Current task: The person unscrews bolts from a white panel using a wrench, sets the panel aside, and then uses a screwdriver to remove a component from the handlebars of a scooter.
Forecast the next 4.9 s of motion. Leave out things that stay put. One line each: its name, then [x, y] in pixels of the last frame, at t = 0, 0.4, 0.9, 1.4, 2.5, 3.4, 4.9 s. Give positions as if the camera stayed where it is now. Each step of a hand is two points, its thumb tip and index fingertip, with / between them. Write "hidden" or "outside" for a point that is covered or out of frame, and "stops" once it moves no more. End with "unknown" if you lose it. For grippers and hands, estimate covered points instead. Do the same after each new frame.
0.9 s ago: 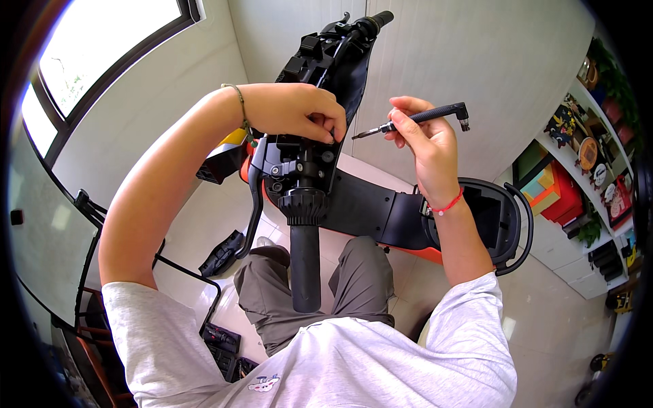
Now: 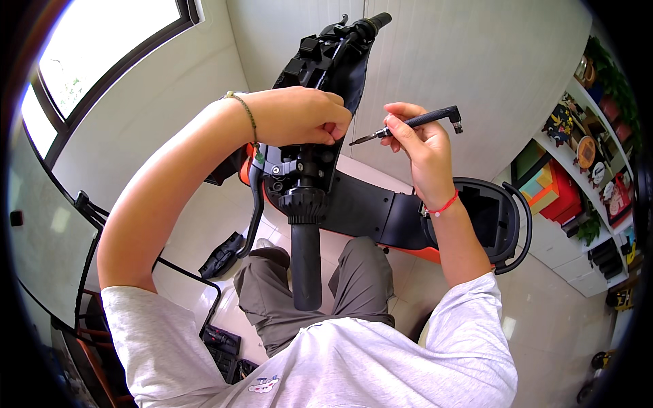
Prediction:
black L-shaped screwdriver with socket end: [413, 122] [413, 126] [373, 75] [311, 66] [295, 79] [288, 66] [298, 73]
left hand: [330, 140]/[328, 139] [333, 139]/[330, 134] [266, 84]/[271, 88] [252, 90]/[259, 94] [313, 41]/[295, 57] [287, 68]/[294, 59] [292, 69]/[301, 72]
right hand: [392, 121]/[386, 112] [393, 123]/[387, 114] [341, 85]/[345, 66] [285, 81]/[295, 83] [277, 104]/[284, 93] [280, 102]/[291, 89] [289, 94]/[287, 91]

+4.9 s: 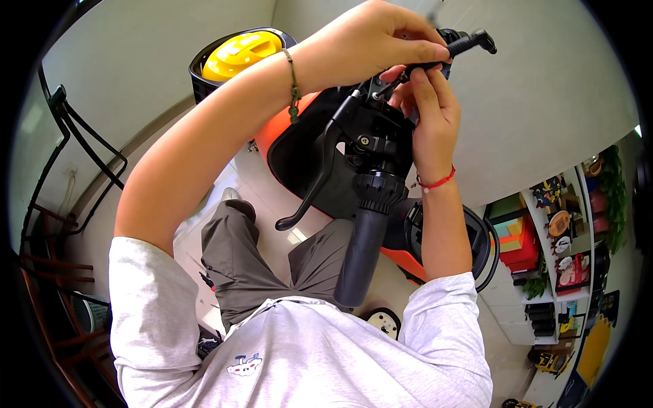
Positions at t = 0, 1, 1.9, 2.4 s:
left hand: [441, 54]/[433, 59] [443, 54]/[438, 40] [447, 50]/[439, 52] [458, 65]/[442, 63]

